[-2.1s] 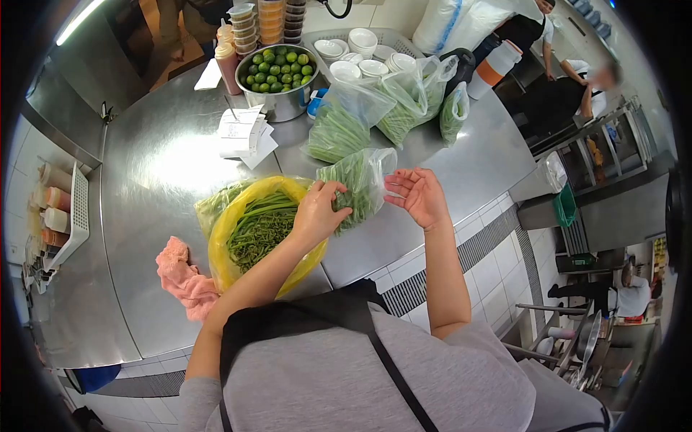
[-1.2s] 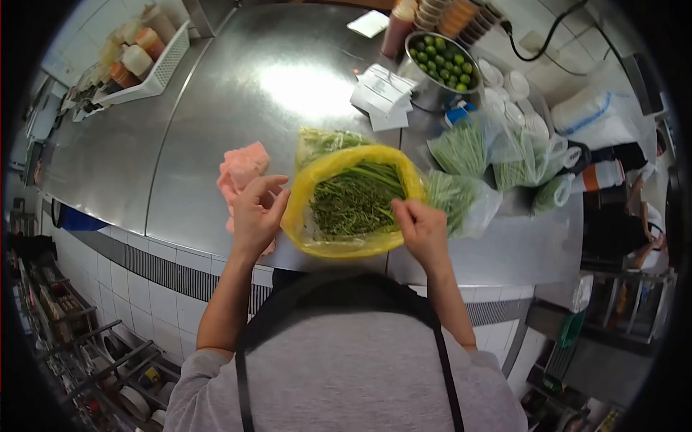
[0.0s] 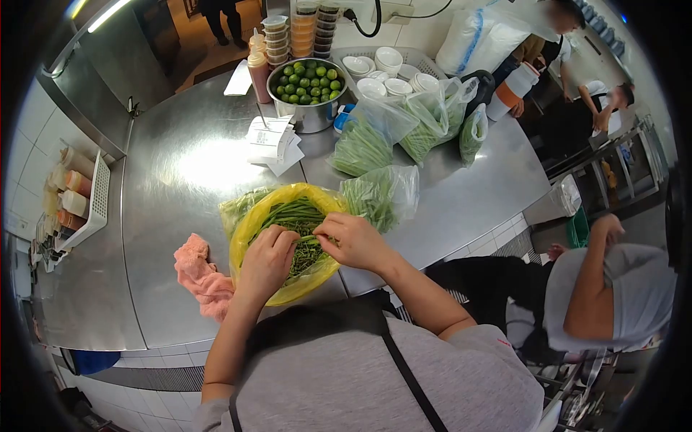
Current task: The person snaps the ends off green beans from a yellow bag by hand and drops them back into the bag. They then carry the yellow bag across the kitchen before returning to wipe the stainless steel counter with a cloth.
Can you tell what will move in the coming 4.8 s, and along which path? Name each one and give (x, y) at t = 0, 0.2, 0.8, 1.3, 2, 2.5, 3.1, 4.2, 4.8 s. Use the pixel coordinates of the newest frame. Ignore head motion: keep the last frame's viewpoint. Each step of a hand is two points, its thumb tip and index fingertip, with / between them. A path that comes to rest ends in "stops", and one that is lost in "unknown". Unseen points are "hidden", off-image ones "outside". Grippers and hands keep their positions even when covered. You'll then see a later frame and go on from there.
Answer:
clear plastic bag of green beans: (379, 197) (379, 197) (379, 197) (379, 197) (379, 197) (379, 197) (379, 197) (400, 209) (411, 195)
single green bean: (306, 238) (305, 238) (305, 240) (270, 228) (287, 229) (232, 267) (459, 215) hidden hidden
left hand: (293, 246)/(296, 239) (292, 246)/(295, 239) (292, 247)/(293, 236) (258, 221)/(255, 217) (262, 241)/(258, 232) (209, 246)/(224, 232) (454, 195)/(457, 178) (413, 194)/(432, 179) (378, 219)/(381, 200)
right hand: (321, 239)/(318, 232) (321, 242)/(321, 238) (316, 242)/(318, 241) (294, 240)/(287, 232) (361, 182)/(351, 205) (269, 254)/(260, 242) (450, 213)/(442, 205) (405, 217)/(410, 214) (413, 269)/(419, 262)

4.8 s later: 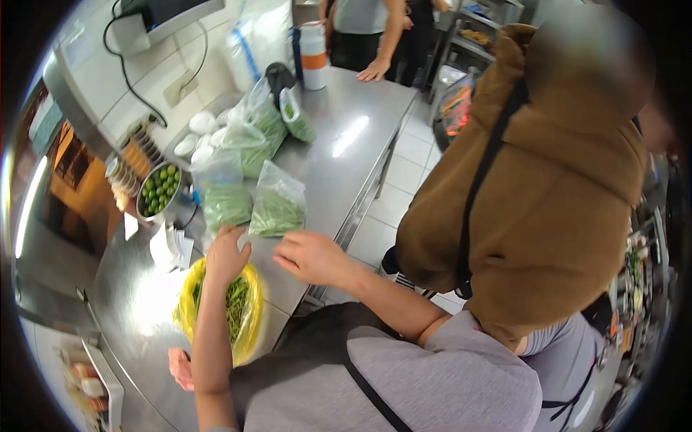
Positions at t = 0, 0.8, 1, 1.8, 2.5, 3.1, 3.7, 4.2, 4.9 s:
left hand: (247, 245)/(242, 230) (304, 397)/(307, 385) (310, 413)/(315, 401) outside (170, 413)/(167, 408) (196, 426)/(194, 418) outside outside outside
right hand: (278, 261)/(280, 252) outside outside outside outside outside outside outside outside

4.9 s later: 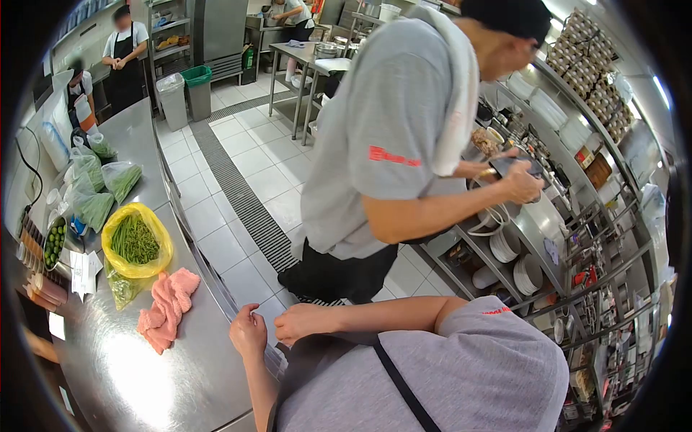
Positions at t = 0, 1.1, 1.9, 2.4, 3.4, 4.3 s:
left hand: (254, 316)/(255, 308) (258, 315)/(257, 311) (252, 191)/(253, 188) (201, 170)/(201, 166) (122, 240)/(114, 239) (130, 223)/(127, 225)
right hand: (291, 339)/(286, 337) (293, 315)/(285, 313) (274, 198)/(283, 201) (228, 177)/(227, 179) (139, 185)/(138, 186) (128, 215)/(120, 217)

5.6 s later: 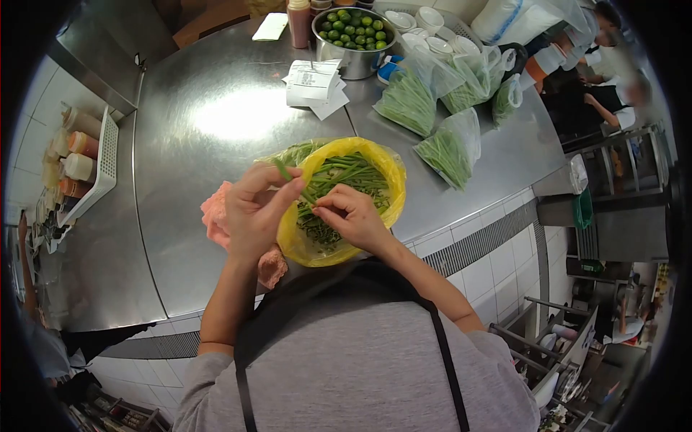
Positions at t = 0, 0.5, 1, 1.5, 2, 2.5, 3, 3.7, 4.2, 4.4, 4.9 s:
bunch of green beans: (293, 183) (258, 189) (206, 366) (208, 355) (335, 196) (299, 165) (299, 171) (349, 225) (341, 211) (345, 205) (304, 172)
left hand: (298, 185)/(297, 175) (240, 171)/(252, 168) unknown
right hand: (320, 212)/(319, 206) (365, 208)/(365, 203) (350, 203)/(348, 198) (357, 205)/(358, 201) (366, 181)/(369, 181) (349, 193)/(349, 188) (346, 204)/(345, 203) (387, 213)/(383, 205) (381, 220)/(384, 217) (373, 214)/(374, 210) (352, 206)/(347, 198)

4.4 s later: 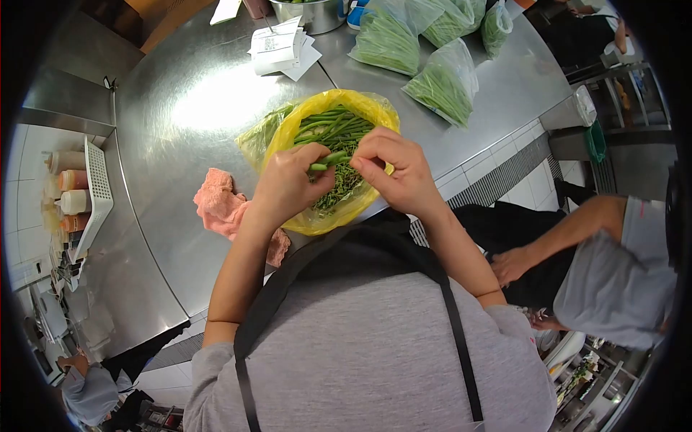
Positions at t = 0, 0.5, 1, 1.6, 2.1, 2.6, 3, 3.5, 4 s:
bunch of green beans: (325, 163) (276, 137) (280, 144) (324, 168) (303, 165) (303, 171) (318, 171) (320, 160) (281, 151)
left hand: (331, 167)/(325, 156) (285, 134)/(288, 130) (289, 141)/(286, 141) (323, 176)/(315, 163) (320, 171)/(308, 171) (321, 182)/(308, 176) (327, 180)/(313, 175) (334, 169)/(326, 170) (282, 130)/(294, 136)
right hand: (357, 167)/(359, 162) (338, 163)/(331, 155) (340, 159)/(341, 156) (345, 170)/(349, 162) (358, 151)/(360, 144) (364, 157)/(356, 145) (346, 172)/(341, 162) (346, 151)/(347, 154) (364, 146)/(359, 149)

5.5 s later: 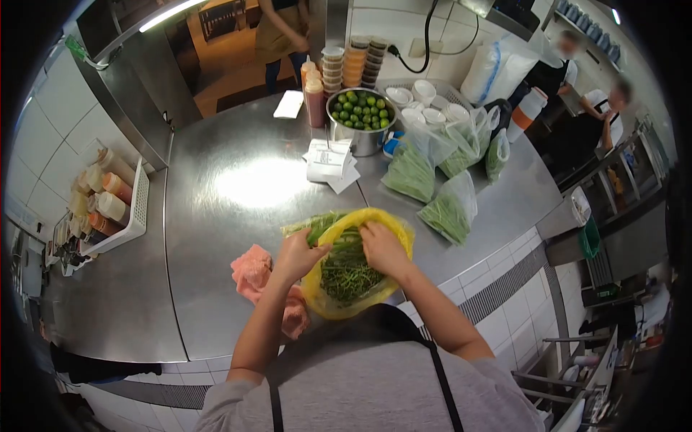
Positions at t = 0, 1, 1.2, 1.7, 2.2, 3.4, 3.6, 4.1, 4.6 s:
bunch of green beans: (315, 233) (354, 243) (353, 249) (335, 241) (341, 249) (361, 249) (321, 225) (323, 237) (306, 242)
left hand: (329, 244)/(314, 245) (361, 255)/(354, 247) (359, 254)/(352, 245) (361, 242)/(355, 242) (367, 243)/(358, 242) (367, 250)/(362, 240) (338, 220)/(338, 222) (341, 225)/(341, 228) (304, 212)/(310, 221)
right hand: (364, 241)/(361, 230) (380, 243)/(377, 236) (387, 246)/(383, 238) (394, 236)/(391, 240) (379, 254)/(381, 258) (380, 252)/(380, 254) (374, 249)/(370, 242) (383, 255)/(382, 261) (389, 246)/(392, 243)

